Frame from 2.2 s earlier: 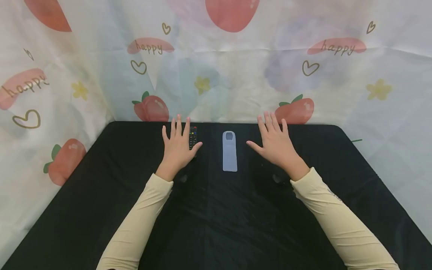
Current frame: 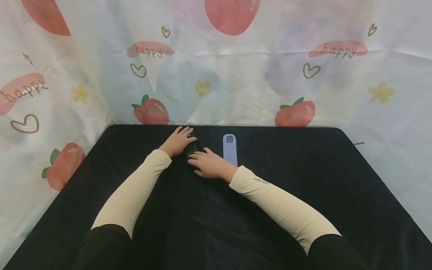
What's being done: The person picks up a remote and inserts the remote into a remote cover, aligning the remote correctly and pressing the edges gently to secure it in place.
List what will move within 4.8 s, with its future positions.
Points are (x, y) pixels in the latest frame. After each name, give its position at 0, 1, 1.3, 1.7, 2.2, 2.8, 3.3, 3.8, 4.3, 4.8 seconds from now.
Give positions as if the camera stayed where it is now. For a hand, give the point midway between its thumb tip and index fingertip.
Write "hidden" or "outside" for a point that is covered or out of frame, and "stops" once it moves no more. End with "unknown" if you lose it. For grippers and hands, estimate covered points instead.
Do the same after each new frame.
black remote control: (192, 146) (193, 145) (195, 146) (202, 147) (215, 145) (220, 135) (222, 134) (225, 139) stops
left hand: (199, 141) (196, 146) (197, 146) (203, 149) (211, 150) (218, 147) (225, 149) (232, 150) (235, 149) (235, 146)
right hand: (199, 166) (209, 152) (212, 146) (221, 146) (235, 140) (236, 124) (236, 127) (236, 128) (238, 128) (243, 124)

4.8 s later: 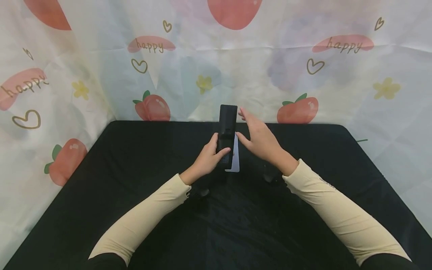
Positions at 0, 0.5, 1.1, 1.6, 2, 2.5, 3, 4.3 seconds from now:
black remote control: (227, 136) (230, 127) (231, 117) (232, 110) (238, 112) (240, 113) (239, 116) (236, 119)
translucent pale blue remote cover: (236, 155) (236, 155) (236, 155) (236, 155) (236, 155) (236, 155) (234, 144) (234, 143)
left hand: (237, 143) (237, 128) (235, 119) (234, 115) (229, 133) (233, 135) stops

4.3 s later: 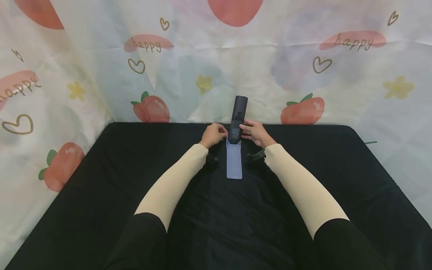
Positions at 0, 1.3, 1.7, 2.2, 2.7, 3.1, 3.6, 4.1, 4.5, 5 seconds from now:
black remote control: (238, 120) (235, 127) (237, 130) (240, 131) (245, 135) (245, 136) (246, 140) (248, 139) (250, 137) (248, 148)
translucent pale blue remote cover: (234, 157) (234, 160) (232, 161) (227, 161) (220, 157) (228, 149) (213, 150) (214, 144) (213, 139) (206, 149)
left hand: (235, 135) (235, 137) (237, 136) (234, 143) (239, 148) (238, 147) (240, 147) (242, 142) (242, 138) (240, 146)
right hand: (248, 123) (246, 130) (247, 135) (250, 135) (252, 137) (253, 143) (257, 139) (260, 140) (263, 140) (259, 146)

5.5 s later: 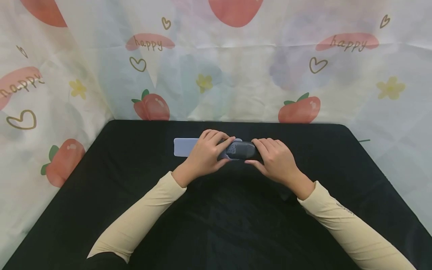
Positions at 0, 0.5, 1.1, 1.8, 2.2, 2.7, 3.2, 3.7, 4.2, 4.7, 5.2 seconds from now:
black remote control: (248, 151) (251, 159) (248, 162) (247, 162) (251, 161) (253, 158) (259, 142) (255, 141) (253, 140) (246, 134) (247, 136)
translucent pale blue remote cover: (207, 148) (208, 158) (206, 162) (207, 161) (204, 159) (206, 158) (216, 124) (213, 120) (213, 120) (205, 114) (205, 114)
left hand: (240, 149) (239, 157) (235, 162) (235, 161) (233, 160) (236, 157) (237, 150) (237, 142) (243, 148) (236, 141) (235, 139)
right hand: (258, 150) (260, 157) (259, 158) (255, 160) (267, 160) (266, 158) (276, 147) (271, 146) (267, 144) (263, 140) (263, 143)

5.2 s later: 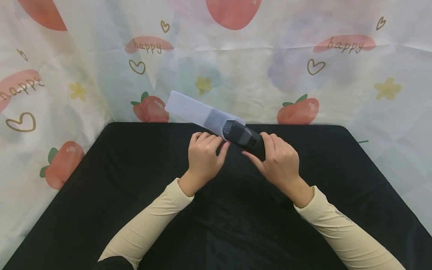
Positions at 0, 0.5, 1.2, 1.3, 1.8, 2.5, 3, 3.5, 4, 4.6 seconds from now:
black remote control: (245, 137) (242, 139) (241, 156) (241, 157) (240, 160) (244, 138) (242, 136) (242, 136) (240, 139) (242, 154)
translucent pale blue remote cover: (204, 116) (200, 119) (198, 149) (196, 153) (196, 157) (205, 120) (204, 117) (205, 121) (205, 127) (207, 148)
left hand: (233, 140) (231, 146) (233, 142) (233, 141) (237, 150) (227, 141) (232, 146) (235, 150) (239, 153) (230, 160)
right hand: (261, 144) (258, 144) (255, 155) (256, 155) (254, 158) (260, 141) (259, 141) (257, 141) (253, 142) (256, 154)

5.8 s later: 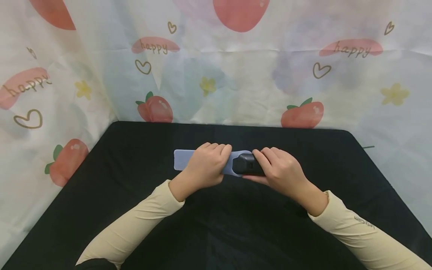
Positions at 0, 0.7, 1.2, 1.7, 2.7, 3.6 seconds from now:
black remote control: (244, 164) (247, 156) (248, 151) (247, 143) (240, 136) (243, 151)
translucent pale blue remote cover: (212, 161) (219, 155) (216, 151) (217, 129) (217, 121) (214, 144)
left hand: (230, 159) (235, 154) (233, 150) (235, 151) (243, 151) (240, 141)
right hand: (257, 163) (263, 155) (270, 147) (272, 148) (262, 146) (262, 152)

